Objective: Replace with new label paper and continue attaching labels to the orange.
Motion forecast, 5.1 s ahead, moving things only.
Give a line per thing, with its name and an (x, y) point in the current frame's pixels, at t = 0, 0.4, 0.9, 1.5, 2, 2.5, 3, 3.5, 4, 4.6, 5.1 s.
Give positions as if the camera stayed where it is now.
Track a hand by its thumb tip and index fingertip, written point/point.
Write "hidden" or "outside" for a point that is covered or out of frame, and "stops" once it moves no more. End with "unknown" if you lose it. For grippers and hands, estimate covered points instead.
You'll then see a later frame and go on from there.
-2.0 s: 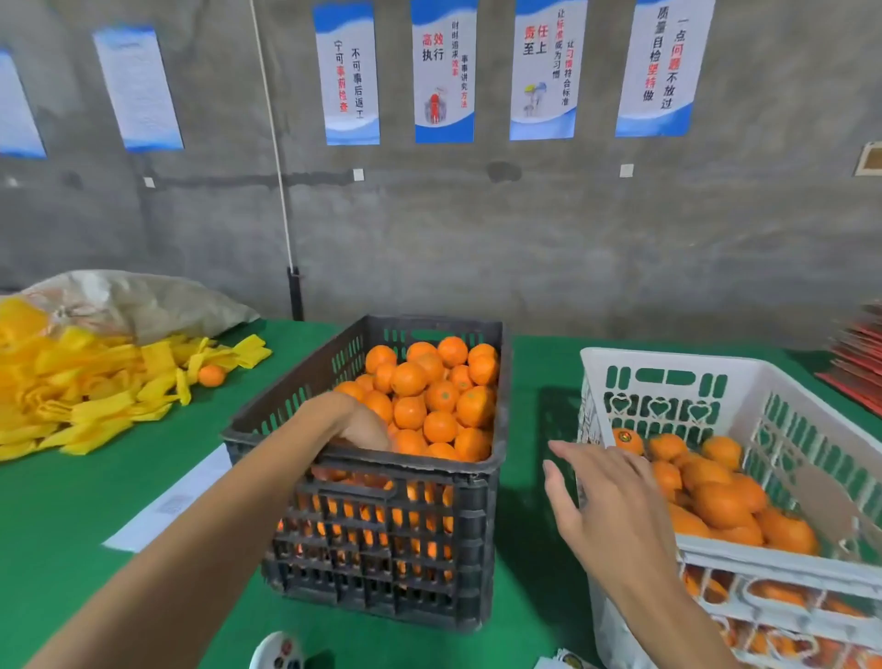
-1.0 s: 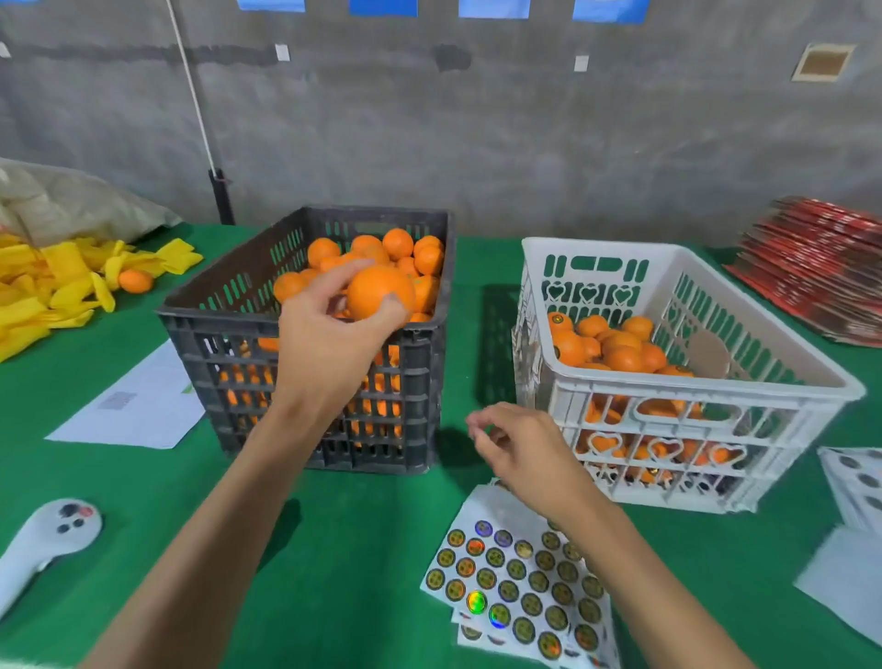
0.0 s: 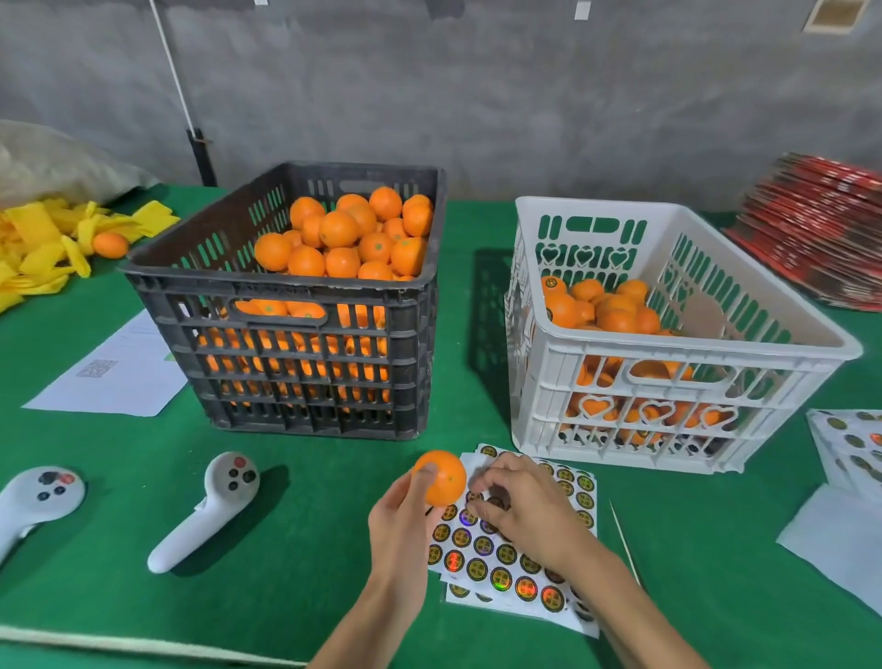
orange: (440, 477) (439, 477) (442, 478) (445, 435) (591, 255) hidden hidden hidden hidden hidden hidden
orange: hidden hidden hidden hidden hidden hidden hidden (376, 204) (455, 427) (439, 469) (440, 468)
left hand: (435, 470)/(443, 473) (432, 472)/(439, 469) (440, 473)/(434, 464) (445, 420)/(455, 426) (573, 245)/(554, 239) (379, 281)/(362, 277) (379, 316)/(365, 306) (381, 198)/(373, 161) (460, 430)/(449, 393) (430, 457)/(430, 439) (430, 460)/(432, 441)
right hand: (464, 504)/(468, 484) (455, 518)/(473, 493) (470, 496)/(468, 501) (477, 426)/(462, 417) (585, 281)/(618, 247) (509, 288)/(502, 273) (472, 294)/(463, 267) (488, 354)/(474, 338) (491, 494)/(491, 470) (488, 511)/(491, 499) (484, 539)/(487, 486)

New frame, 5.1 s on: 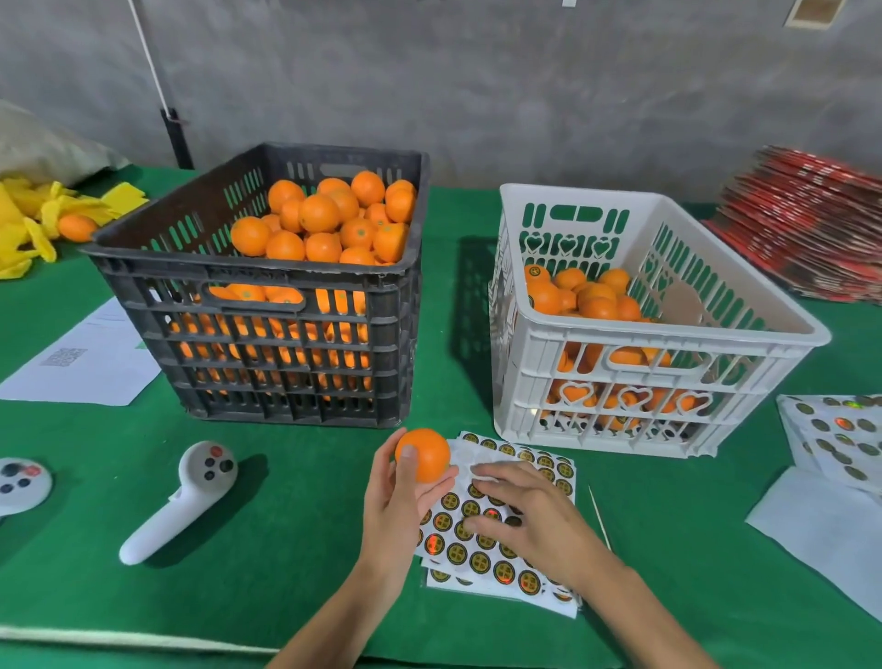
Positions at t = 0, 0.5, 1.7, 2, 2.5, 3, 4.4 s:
orange: (422, 455) (422, 459) (433, 460) (432, 461) (433, 454) (478, 333) (654, 300)
left hand: (412, 447)/(414, 429) (414, 447)/(416, 428) (418, 447)/(417, 425) (419, 447)/(418, 425) (422, 445)/(422, 419) (469, 312)/(469, 285) (234, 305)/(197, 307)
right hand: (465, 524)/(468, 472) (474, 484)/(469, 484) (456, 483)/(477, 497) (457, 475)/(482, 497) (459, 442)/(451, 451) (468, 364)/(503, 297) (438, 251)/(435, 216)

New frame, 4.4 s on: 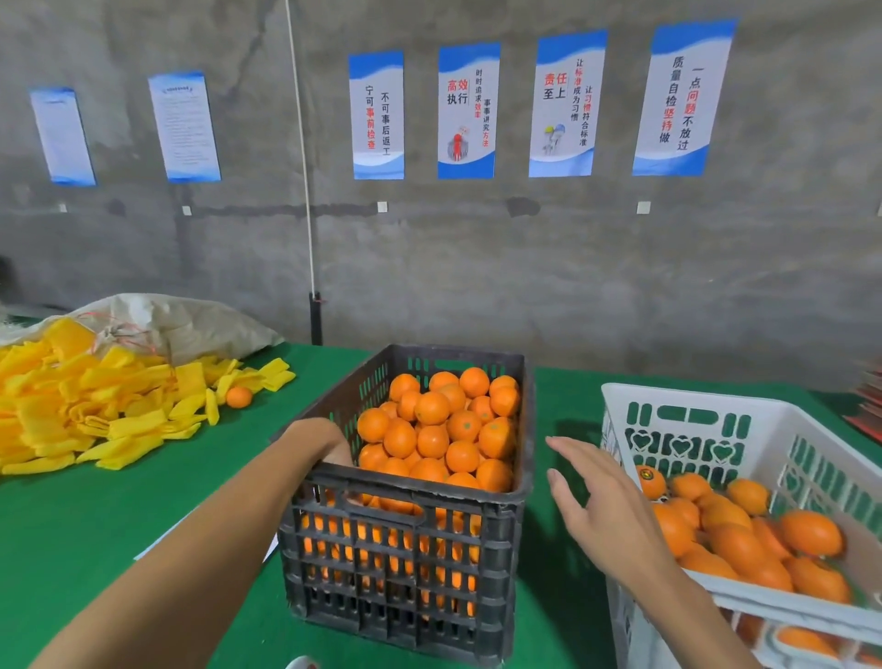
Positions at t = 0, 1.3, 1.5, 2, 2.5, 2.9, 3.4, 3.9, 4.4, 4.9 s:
orange: hidden outside outside outside outside (652, 558) (710, 537) hidden hidden hidden
orange: hidden hidden hidden hidden hidden hidden hidden hidden (517, 425) outside
left hand: (355, 501)/(322, 497) outside outside outside outside/(579, 664) (663, 555)/(634, 517) (507, 444)/(508, 428) (485, 499)/(487, 482) (514, 433)/(524, 399) outside
right hand: (553, 476)/(549, 439) outside outside outside outside (648, 600)/(684, 529) (705, 513)/(712, 472) (635, 518)/(636, 483) (643, 541)/(636, 501) outside

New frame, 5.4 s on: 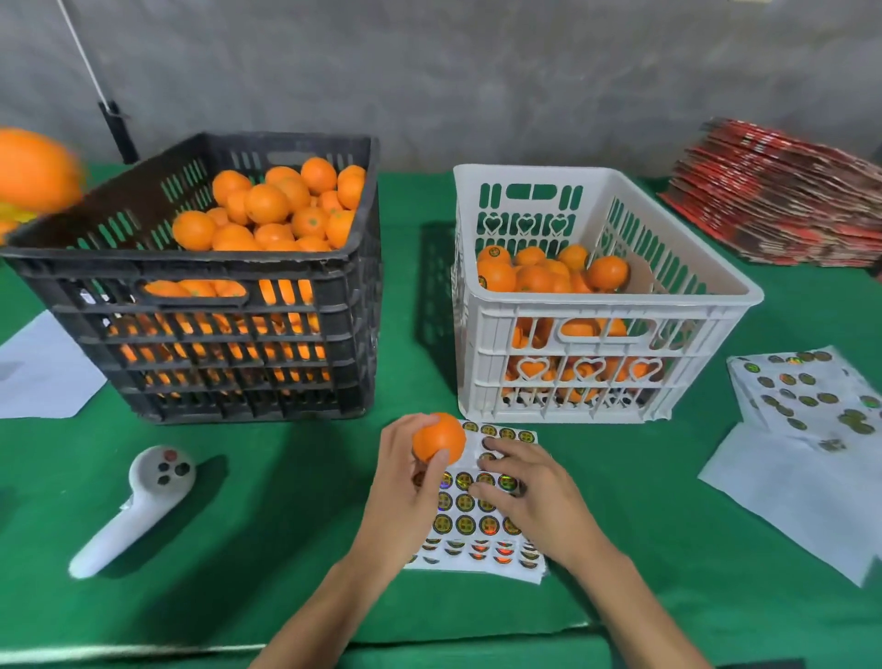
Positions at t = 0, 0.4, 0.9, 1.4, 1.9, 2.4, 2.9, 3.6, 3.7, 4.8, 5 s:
orange: (438, 439) (442, 444) (430, 445) (439, 402) (504, 236) (553, 271) (606, 285) stops
orange: hidden hidden hidden hidden hidden hidden hidden (300, 166) (302, 151) (426, 440) (429, 443)
left hand: (444, 449)/(438, 418) (446, 459)/(443, 424) (431, 458)/(428, 426) (434, 409)/(425, 377) (508, 227)/(502, 192) (358, 189)/(364, 175) (297, 276)/(284, 275) (316, 131)/(300, 164) (317, 110)/(305, 165) (408, 419)/(430, 433) (414, 425)/(435, 437)
right hand: (472, 487)/(476, 460) (474, 466)/(476, 469) (480, 474)/(479, 473) (477, 397)/(472, 392) (492, 261)/(533, 211) (551, 252)/(569, 226) (438, 255)/(438, 216) (445, 251)/(438, 212) (446, 256)/(439, 216) (479, 474)/(486, 453) (475, 487)/(483, 443)

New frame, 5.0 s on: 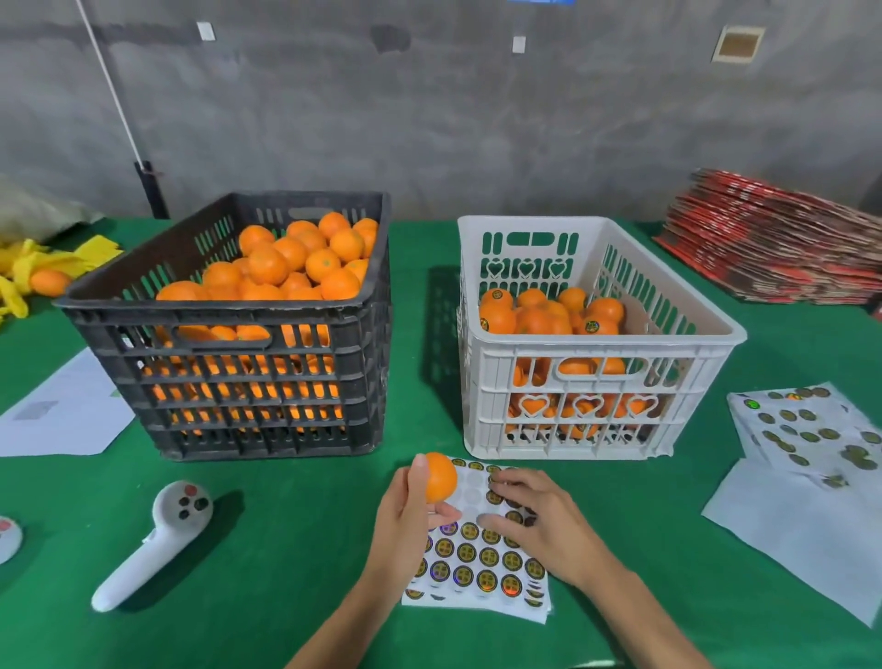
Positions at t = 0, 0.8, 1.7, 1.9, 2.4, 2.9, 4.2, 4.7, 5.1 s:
orange: (436, 477) (429, 477) (436, 416) (455, 355) (564, 289) hidden hidden hidden hidden
orange: hidden hidden hidden hidden hidden hidden (412, 351) (450, 473) (464, 487)
left hand: (421, 459)/(442, 472) (415, 455)/(432, 470) (426, 391)/(445, 414) (445, 332)/(468, 357) (466, 296)/(477, 300) (292, 299)/(285, 281) (438, 383)/(410, 313) (462, 474)/(452, 459) (481, 496)/(465, 459)
right hand: (480, 521)/(488, 478) (479, 497)/(485, 507) (469, 409)/(460, 413) (456, 389)/(481, 342) (553, 296)/(570, 270) (452, 318)/(445, 290) (483, 496)/(492, 470) (482, 484)/(487, 471) (493, 478)/(485, 483)

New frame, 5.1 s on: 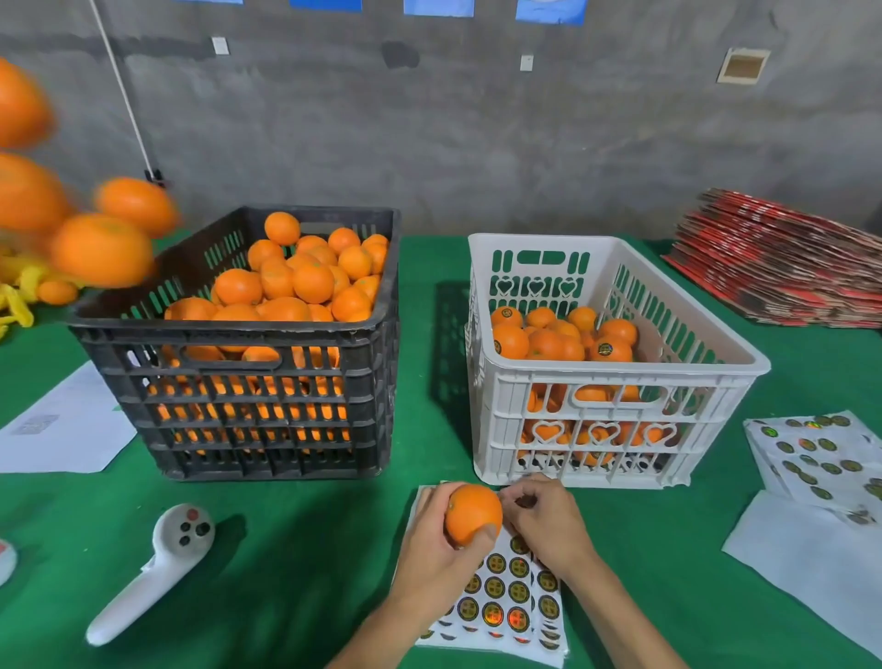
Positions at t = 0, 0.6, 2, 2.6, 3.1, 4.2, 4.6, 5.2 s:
orange: (473, 515) (458, 397) (580, 350) stops
orange: hidden hidden (355, 242) (442, 502) (436, 503) (453, 508) (454, 507) (471, 466)
left hand: (494, 529)/(476, 488) (482, 395)/(474, 383) (380, 262)/(350, 212) (456, 509)/(440, 472) (441, 497)/(426, 479) (483, 534)/(450, 474) (484, 535)/(451, 476) (498, 498)/(475, 427)
right hand: (503, 506)/(496, 513) (468, 427)/(480, 374) (499, 370)/(494, 339) (480, 518)/(486, 489) (503, 550)/(511, 503) (508, 545)/(513, 508) (514, 523)/(509, 511) (506, 453)/(493, 445)

